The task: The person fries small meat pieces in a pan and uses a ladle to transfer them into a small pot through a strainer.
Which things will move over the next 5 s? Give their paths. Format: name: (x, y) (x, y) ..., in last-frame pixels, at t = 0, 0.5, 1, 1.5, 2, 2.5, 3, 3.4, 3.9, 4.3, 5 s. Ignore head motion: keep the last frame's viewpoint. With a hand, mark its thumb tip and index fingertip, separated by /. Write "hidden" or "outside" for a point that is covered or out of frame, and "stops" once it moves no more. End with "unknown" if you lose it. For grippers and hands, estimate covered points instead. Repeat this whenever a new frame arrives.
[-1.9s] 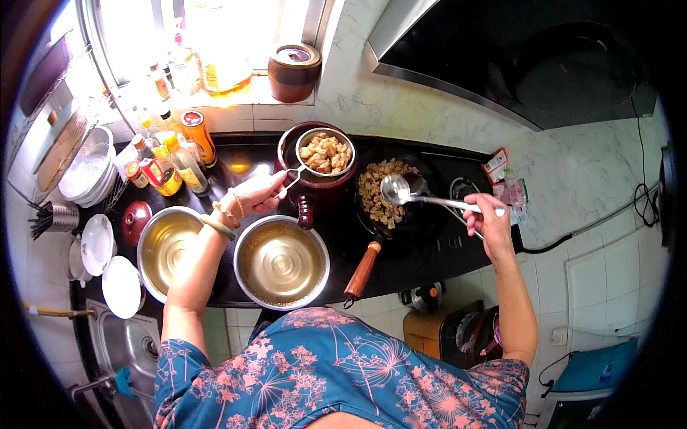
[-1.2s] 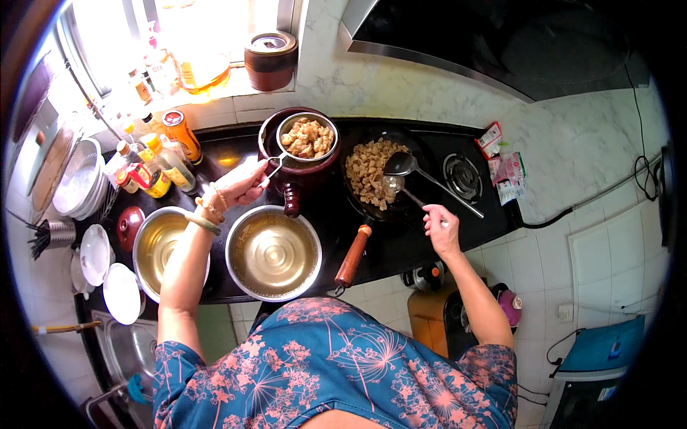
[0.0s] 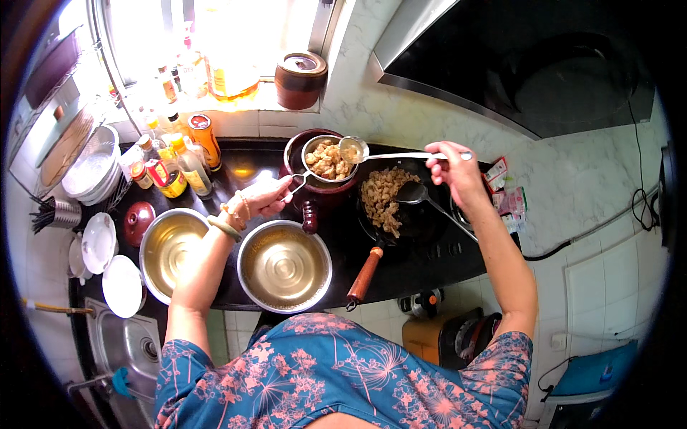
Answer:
steel ladle: (389, 156) (371, 141) (436, 222) (420, 219) (423, 224) (431, 202) (395, 149) (360, 144) (434, 224) (445, 238) (454, 221)
right hand: (441, 146)/(430, 151) (409, 188)/(405, 183) (467, 224)/(457, 228) (435, 230)/(428, 231) (461, 227)/(453, 230) (477, 198)/(466, 203) (449, 139)/(437, 145) (396, 192)/(394, 186) (470, 232)/(459, 236) (442, 263)/(442, 255) (487, 208)/(480, 212)

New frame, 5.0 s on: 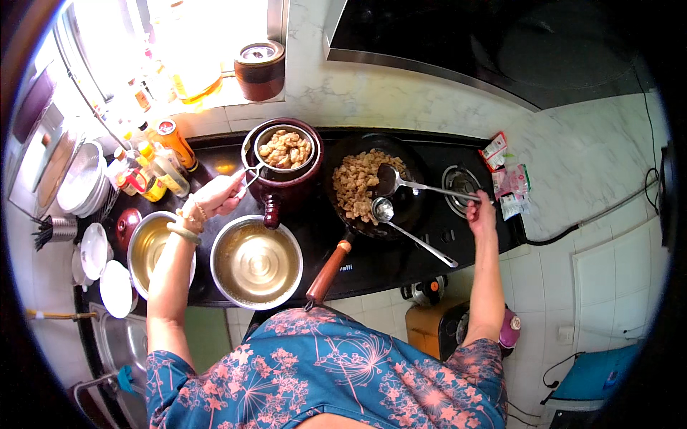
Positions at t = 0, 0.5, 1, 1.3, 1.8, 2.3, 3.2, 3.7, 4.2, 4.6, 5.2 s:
steel ladle: (410, 236) (410, 236) (410, 236) (410, 236) (410, 236) (389, 209) (369, 221) (366, 207) (331, 160) (229, 146) (199, 179)
right hand: (481, 190)/(474, 195) (464, 191)/(458, 186) (448, 222)/(438, 213) (444, 240)/(438, 232) (432, 258)/(438, 240) (423, 216)/(415, 215) (430, 214)/(422, 213) (454, 192)/(443, 195) (459, 136)/(445, 142) (372, 104)/(358, 115) (409, 165)/(398, 165)

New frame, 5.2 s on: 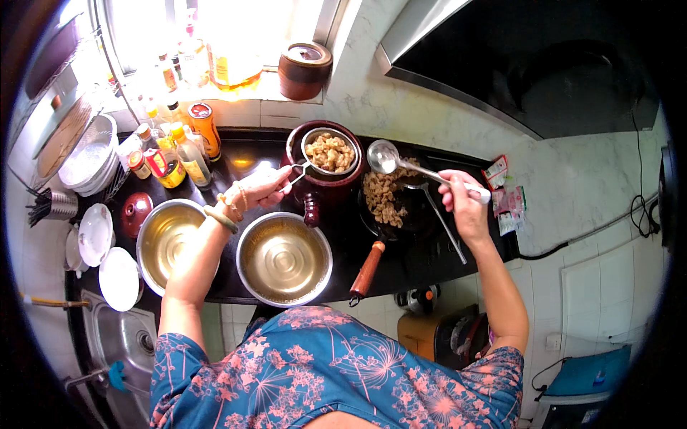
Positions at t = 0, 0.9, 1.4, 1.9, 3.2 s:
steel ladle: (413, 167) (415, 222) (432, 195) (407, 144) (429, 211)
right hand: (453, 179)/(441, 178) (451, 221)/(442, 221) (476, 191)/(465, 193) (459, 130)/(446, 134) (433, 230)/(432, 223)

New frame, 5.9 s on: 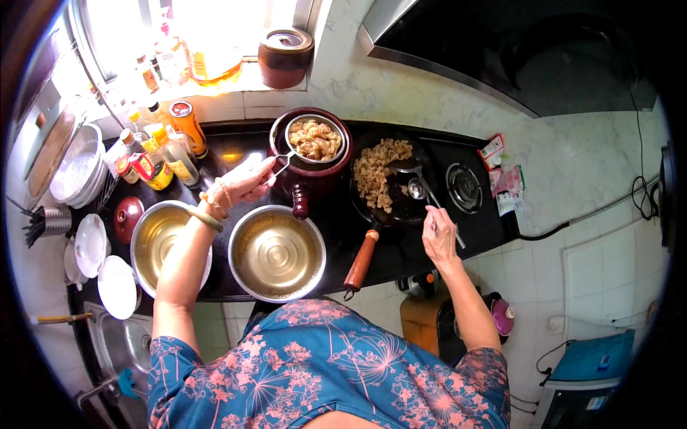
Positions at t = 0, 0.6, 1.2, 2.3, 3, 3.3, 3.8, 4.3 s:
metal mesh strainer: (312, 142) (313, 141) (312, 141) (314, 141) (310, 135) (312, 119) stops
steel ladle: (425, 199) (413, 199) (417, 158) (369, 126) (428, 204) (423, 196) stops
left hand: (275, 159)/(270, 183) (275, 158)/(271, 183) (277, 157)/(269, 183) (276, 159)/(270, 185) (270, 152)/(264, 179) (264, 136)/(255, 167) (266, 129)/(258, 161) (265, 135)/(257, 166)
right hand: (432, 215)/(430, 207) (449, 199)/(440, 199) (472, 145)/(458, 149) (412, 154)/(402, 147) (440, 222)/(437, 217) (429, 221)/(427, 212) (429, 217)/(427, 210) (423, 215)/(422, 207)

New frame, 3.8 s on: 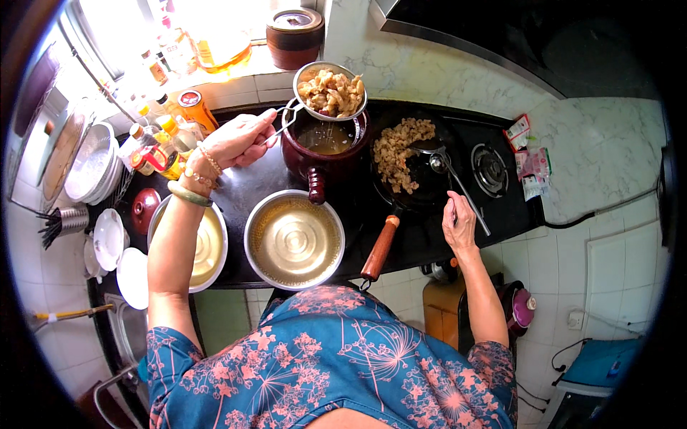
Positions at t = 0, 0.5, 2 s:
metal mesh strainer: (327, 94) (324, 98) (324, 123)
steel ladle: (445, 177) (445, 178) (373, 106)
left hand: (273, 111)/(266, 146) (273, 118)/(267, 150) (286, 141)/(282, 167)
right hand: (452, 200)/(451, 193) (446, 199)/(446, 190) (413, 86)/(398, 95)

